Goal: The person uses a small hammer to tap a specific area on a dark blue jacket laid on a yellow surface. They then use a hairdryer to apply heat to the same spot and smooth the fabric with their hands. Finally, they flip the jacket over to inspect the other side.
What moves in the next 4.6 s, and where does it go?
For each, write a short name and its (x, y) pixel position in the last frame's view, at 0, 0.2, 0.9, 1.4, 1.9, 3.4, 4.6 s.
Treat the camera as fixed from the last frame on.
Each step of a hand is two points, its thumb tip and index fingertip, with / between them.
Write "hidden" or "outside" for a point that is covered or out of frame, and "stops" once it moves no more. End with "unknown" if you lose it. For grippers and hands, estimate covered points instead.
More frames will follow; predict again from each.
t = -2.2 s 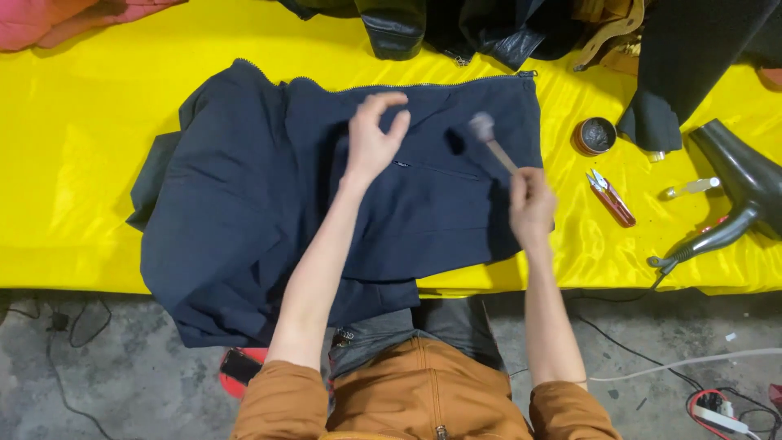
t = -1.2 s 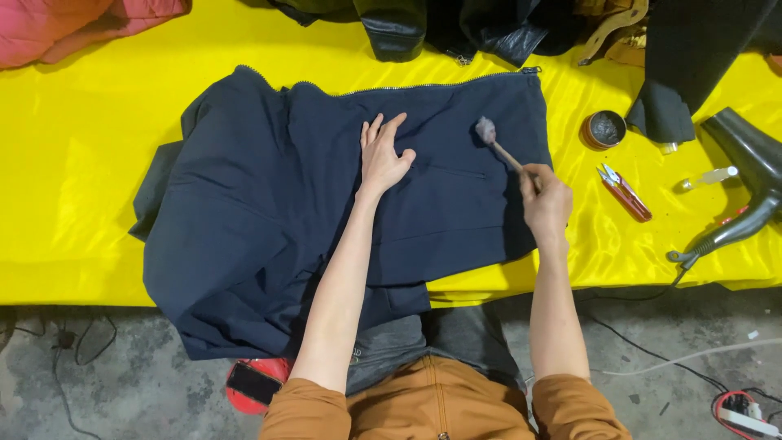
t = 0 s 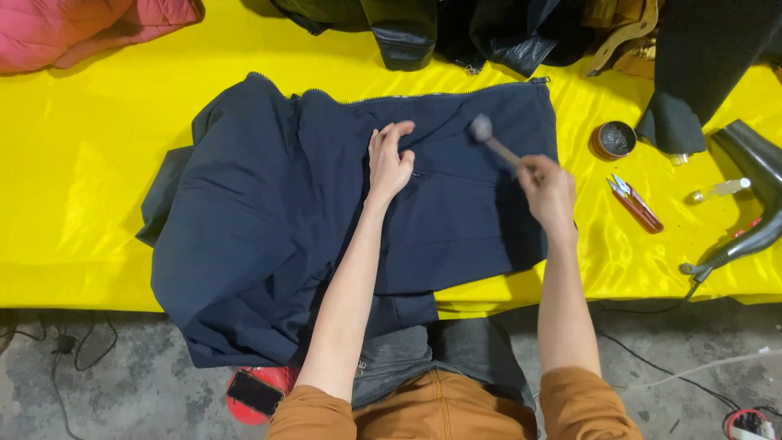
wooden stick with gray padded tip (small hammer): (500, 148) (512, 156) (638, 161) (631, 161) (629, 167) (507, 153) (500, 179)
left hand: (405, 155)/(411, 123) (418, 159)/(423, 140) (430, 160)/(422, 136) (430, 159)/(423, 136) (429, 159)/(422, 137) (420, 157)/(419, 133) (420, 157)/(420, 138)
right hand: (516, 172)/(512, 163) (528, 180)/(526, 172) (650, 179)/(651, 176) (638, 179)/(639, 178) (645, 185)/(645, 185) (527, 173)/(523, 165) (536, 195)/(531, 185)

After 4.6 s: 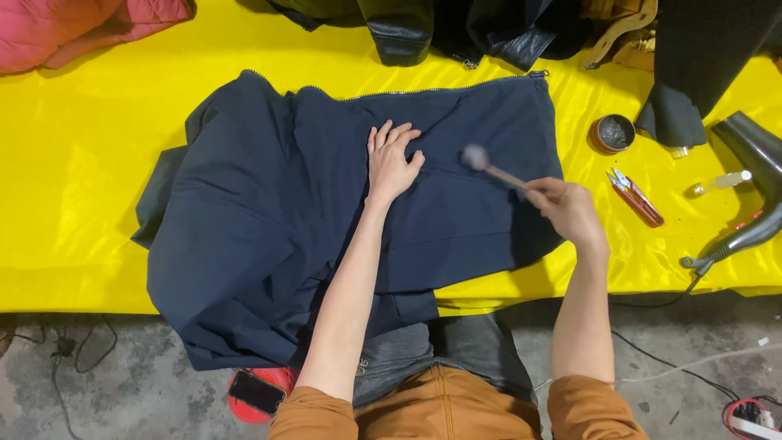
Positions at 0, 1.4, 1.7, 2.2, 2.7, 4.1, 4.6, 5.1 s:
wooden stick with gray padded tip (small hammer): (501, 175) (486, 135) (492, 136) (511, 147) (520, 167) (523, 148) (463, 158) (461, 163)
right hand: (538, 190)/(533, 181) (495, 162)/(493, 154) (502, 164)/(501, 157) (526, 176)/(523, 168) (549, 190)/(545, 180) (533, 176)/(532, 169) (495, 169)/(495, 164) (496, 170)/(494, 164)

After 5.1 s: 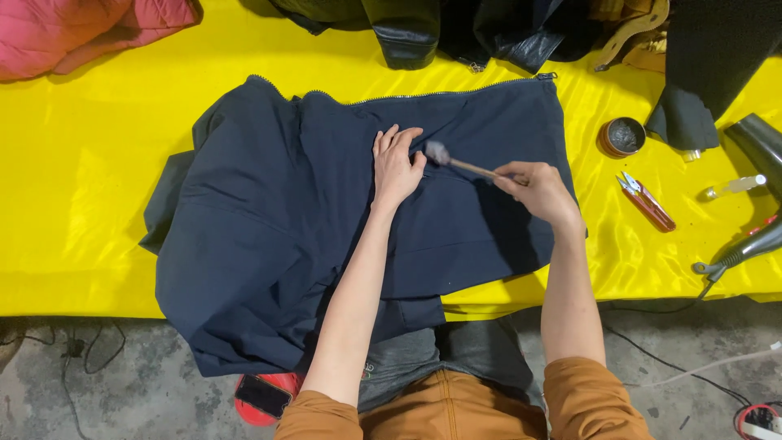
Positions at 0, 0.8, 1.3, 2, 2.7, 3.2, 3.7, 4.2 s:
wooden stick with gray padded tip (small hammer): (468, 166) (515, 173) (565, 167) (550, 152) (536, 155) (534, 164) (491, 170) (466, 158)
right hand: (504, 173)/(501, 167) (547, 190)/(544, 181) (581, 196)/(580, 191) (571, 184)/(570, 175) (557, 184)/(557, 176) (555, 192)/(553, 183) (521, 187)/(519, 180) (494, 176)/(493, 172)

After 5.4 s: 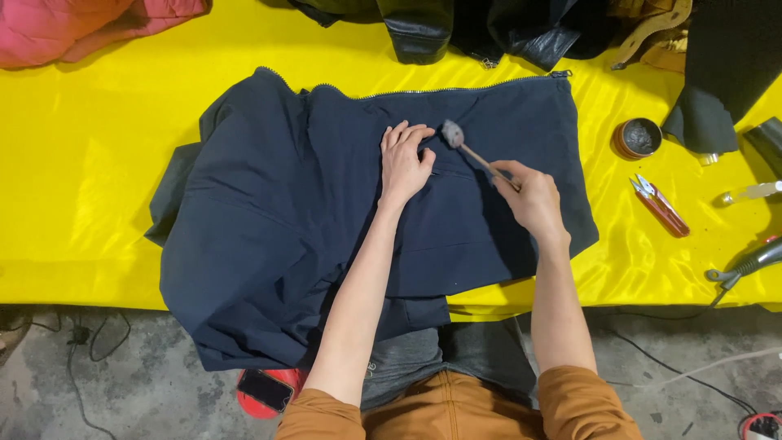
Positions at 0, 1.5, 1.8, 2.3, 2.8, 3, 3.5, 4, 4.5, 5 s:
wooden stick with gray padded tip (small hammer): (477, 156) (544, 155) (486, 173) (483, 165) (499, 161) (484, 148) (474, 174) (490, 174) (520, 179) (553, 180)
right hand: (501, 178)/(496, 165) (559, 184)/(558, 172) (519, 193)/(513, 181) (513, 187)/(509, 178) (526, 189)/(524, 179) (509, 174)/(506, 166) (500, 198)/(498, 189) (513, 202)/(509, 183) (535, 214)/(531, 193) (555, 217)/(555, 197)

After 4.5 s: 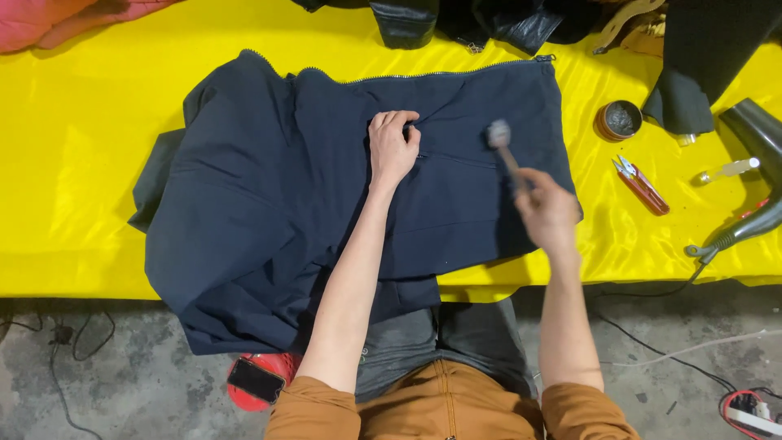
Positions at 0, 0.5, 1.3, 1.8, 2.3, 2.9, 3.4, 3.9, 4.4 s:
wooden stick with gray padded tip (small hammer): (508, 159) (540, 159) (473, 173) (463, 147) (458, 138) (522, 130) (569, 141) (632, 137) (635, 142)
left hand: (411, 128)/(418, 120) (411, 128)/(418, 120) (408, 134)/(419, 121) (408, 133)/(416, 117) (412, 138)/(411, 100) (406, 140)/(413, 109) (409, 134)/(424, 124) stops
right hand: (523, 193)/(519, 172) (543, 195)/(542, 176) (489, 208)/(488, 186) (493, 167)/(488, 152) (487, 153)/(480, 142) (541, 160)/(535, 148) (583, 172)/(580, 161) (641, 160)/(643, 155) (644, 163)/(639, 160)

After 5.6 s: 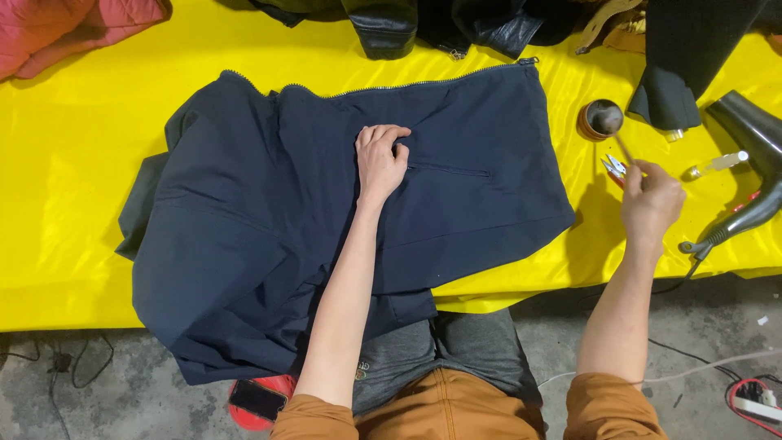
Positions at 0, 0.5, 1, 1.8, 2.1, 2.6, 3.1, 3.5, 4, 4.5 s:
wooden stick with gray padded tip (small hammer): (622, 145) (628, 138) (624, 138) (496, 135) (496, 130) (527, 142) (556, 159) (533, 172) (534, 140) (505, 138)
right hand: (635, 167)/(634, 164) (630, 162)/(628, 159) (622, 162)/(618, 161) (514, 154)/(510, 148) (510, 155)/(506, 149) (540, 167)/(539, 161) (572, 186)/(572, 182) (570, 190)/(569, 184) (550, 171)/(551, 166) (519, 163)/(520, 161)

